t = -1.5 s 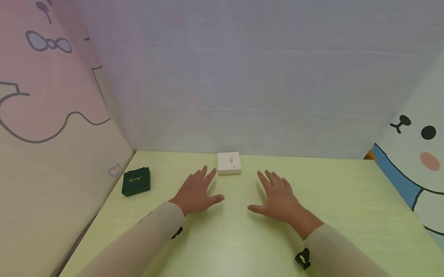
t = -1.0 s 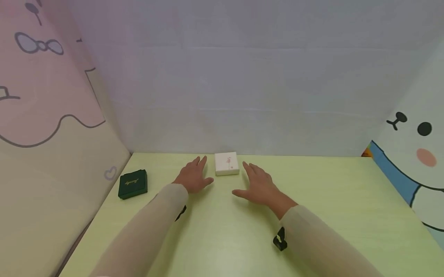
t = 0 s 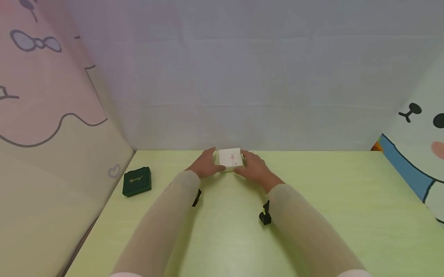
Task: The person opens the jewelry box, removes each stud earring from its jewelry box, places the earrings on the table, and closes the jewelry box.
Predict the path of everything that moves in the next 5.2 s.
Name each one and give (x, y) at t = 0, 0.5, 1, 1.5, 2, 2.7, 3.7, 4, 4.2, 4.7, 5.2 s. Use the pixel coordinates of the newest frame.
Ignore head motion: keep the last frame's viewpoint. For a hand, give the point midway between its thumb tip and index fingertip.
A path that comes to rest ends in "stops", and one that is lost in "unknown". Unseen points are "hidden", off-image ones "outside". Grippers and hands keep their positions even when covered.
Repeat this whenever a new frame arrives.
white jewelry box base with black insert: (230, 168) (230, 168) (231, 167) (234, 167) (239, 178) (243, 195) (245, 195) (244, 197) stops
white box lid with pink flower: (230, 158) (230, 158) (231, 157) (234, 158) (238, 167) (244, 185) (246, 187) (245, 189) stops
left hand: (218, 157) (221, 160) (223, 161) (227, 160) (231, 169) (235, 187) (235, 190) stops
right hand: (237, 159) (234, 163) (232, 161) (236, 160) (241, 167) (245, 184) (245, 189) (245, 190) (244, 190) stops

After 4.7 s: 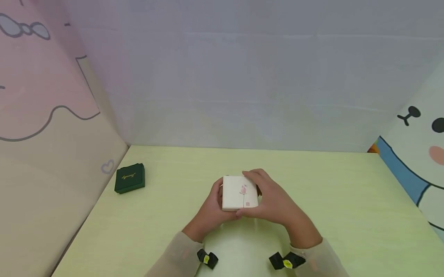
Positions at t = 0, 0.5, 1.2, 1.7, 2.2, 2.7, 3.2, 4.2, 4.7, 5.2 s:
white box lid with pink flower: (239, 192) (239, 192) (240, 194) (241, 194) (241, 194) (246, 190) (241, 192) (268, 161) (276, 158) (273, 159)
right hand: (239, 192) (238, 192) (238, 194) (239, 194) (240, 194) (244, 190) (240, 192) (266, 162) (276, 160) (273, 159)

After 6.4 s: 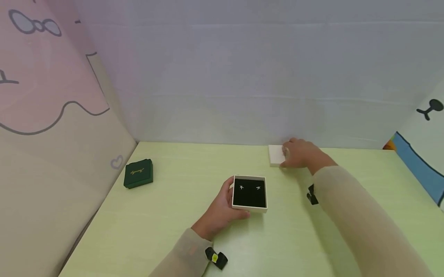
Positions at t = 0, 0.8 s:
right hand: (281, 159) (269, 160)

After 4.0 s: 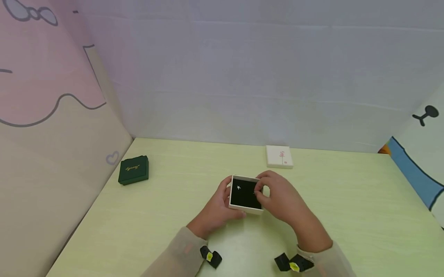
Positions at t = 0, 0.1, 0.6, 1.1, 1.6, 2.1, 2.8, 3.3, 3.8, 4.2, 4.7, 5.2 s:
small silver stud earring: (255, 191) (254, 191) (253, 190) (256, 188) (261, 186) (265, 182) hidden hidden hidden hidden hidden hidden
right hand: (256, 194) (256, 194) (255, 193) (258, 190) (263, 188) (267, 183) (278, 178) (284, 172) (284, 174) (286, 174) (286, 173) (273, 166)

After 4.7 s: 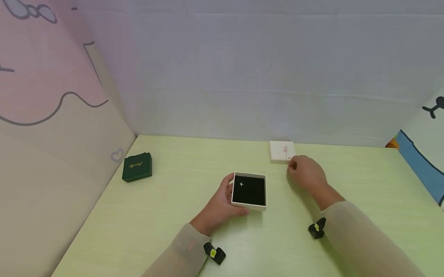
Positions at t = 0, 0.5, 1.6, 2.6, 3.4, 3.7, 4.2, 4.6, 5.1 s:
right hand: (290, 169) (276, 163) (251, 172) (242, 185) stops

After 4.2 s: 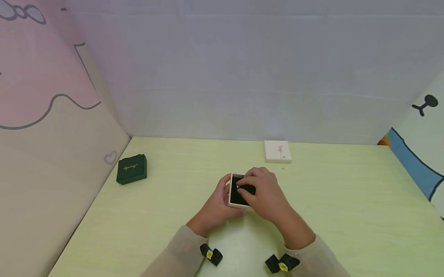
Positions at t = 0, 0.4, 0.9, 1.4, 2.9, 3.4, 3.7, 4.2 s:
small silver stud earring: (238, 186) (237, 187) (238, 185) (238, 187) (250, 179) (263, 167) (269, 162) (271, 162)
right hand: (237, 189) (237, 189) (238, 187) (239, 189) (251, 181) (264, 168) (270, 164) (273, 163)

